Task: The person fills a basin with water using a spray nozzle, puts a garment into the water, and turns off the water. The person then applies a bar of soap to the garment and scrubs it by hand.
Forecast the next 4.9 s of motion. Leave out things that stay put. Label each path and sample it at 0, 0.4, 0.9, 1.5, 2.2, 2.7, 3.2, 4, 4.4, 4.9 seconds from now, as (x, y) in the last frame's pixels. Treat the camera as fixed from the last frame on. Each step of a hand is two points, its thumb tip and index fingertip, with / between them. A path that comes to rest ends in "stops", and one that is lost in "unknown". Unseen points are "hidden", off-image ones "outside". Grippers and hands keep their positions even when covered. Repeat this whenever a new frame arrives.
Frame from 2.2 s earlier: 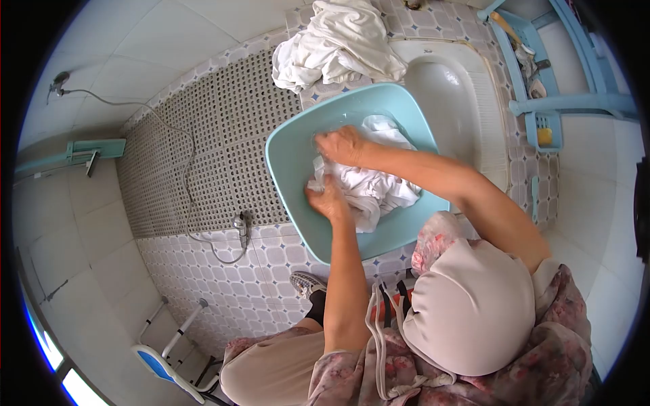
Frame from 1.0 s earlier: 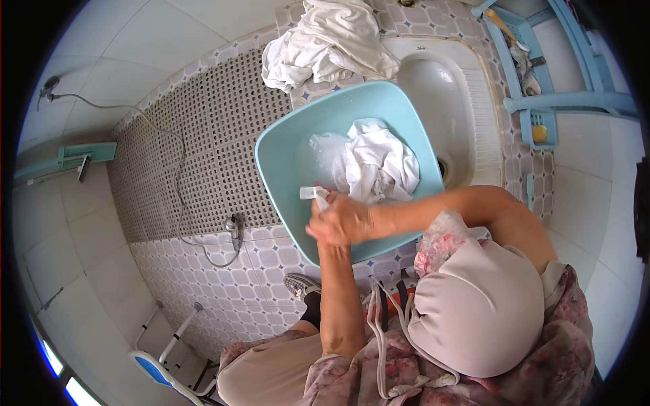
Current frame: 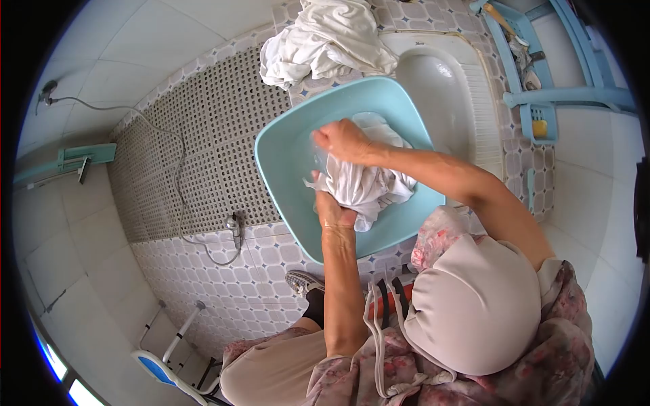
wet white garment: (364, 177) (355, 175) (359, 179) (355, 180) (369, 160) (357, 180) (354, 179) (367, 161) (368, 160) (354, 178)
left hand: (315, 169)/(339, 158) (318, 189)/(319, 173) (318, 182)/(310, 165) (302, 179)/(305, 168) (326, 181)/(335, 176) (304, 178)/(322, 166) (312, 172)/(315, 172) (316, 182)/(326, 173) (317, 185)/(331, 175) (320, 191)/(319, 182)
right hand: (315, 136)/(326, 141) (324, 115)/(332, 131) (336, 182)/(335, 161) (332, 153)/(324, 149) (318, 197)/(322, 194) (311, 141)/(325, 144) (315, 147)/(306, 136) (308, 229)/(315, 221) (308, 216)/(320, 209) (315, 125)/(328, 132)

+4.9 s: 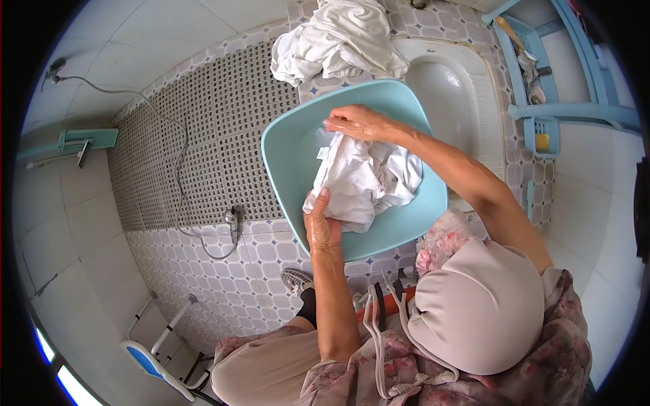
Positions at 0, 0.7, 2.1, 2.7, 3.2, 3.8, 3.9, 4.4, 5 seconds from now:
wet white garment: (360, 179) (358, 178) (367, 184) (373, 161) (366, 183) (375, 158) (377, 157) (363, 172) (351, 186)
left hand: (325, 189)/(324, 181) (307, 186)/(315, 177) (337, 173)/(351, 166) (332, 173)/(347, 168) (326, 168)/(302, 167) (328, 169)/(339, 160) (331, 163)/(345, 154) (295, 191)/(313, 173) (272, 212)/(283, 199)
right hand: (325, 123)/(336, 131) (340, 134)/(343, 134) (317, 155)/(325, 156) (320, 213)/(326, 210) (328, 152)/(324, 140) (314, 166)/(322, 161) (322, 156)/(333, 152) (342, 116)/(349, 117) (373, 116)/(364, 113)

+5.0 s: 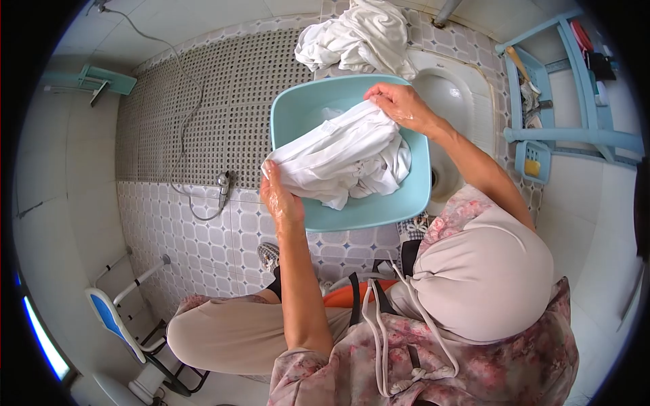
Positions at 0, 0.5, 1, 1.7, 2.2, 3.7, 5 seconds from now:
wet white garment: (343, 154) (350, 139) (365, 139) (363, 143) (386, 150) (368, 148) (371, 139)
yellow soap bar: (532, 167) (532, 167) (532, 167) (532, 167) (529, 166) (499, 159) (327, 139)
left hand: (268, 161)/(280, 155) (271, 168)/(287, 158) (325, 194)/(342, 173) (327, 162)/(340, 146) (381, 162)/(375, 138) (373, 154)/(365, 134) (295, 158)/(328, 131)
right hand: (375, 99)/(368, 96) (394, 46)/(383, 37) (350, 198)/(340, 173) (376, 184)/(363, 168) (539, 167)/(537, 164) (488, 165)/(494, 147) (332, 166)/(325, 136)

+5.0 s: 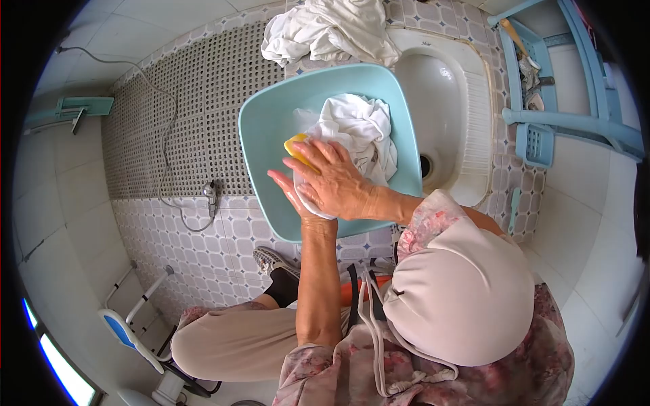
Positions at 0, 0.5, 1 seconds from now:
wet white garment: (349, 142) (336, 164) (348, 151)
yellow soap bar: (300, 149) (345, 102) (317, 193)
left hand: (266, 175)/(301, 138) (275, 179)/(320, 147) (283, 178)/(307, 158)
right hand: (306, 182)/(294, 150) (342, 118)/(341, 95) (316, 208)/(303, 183)

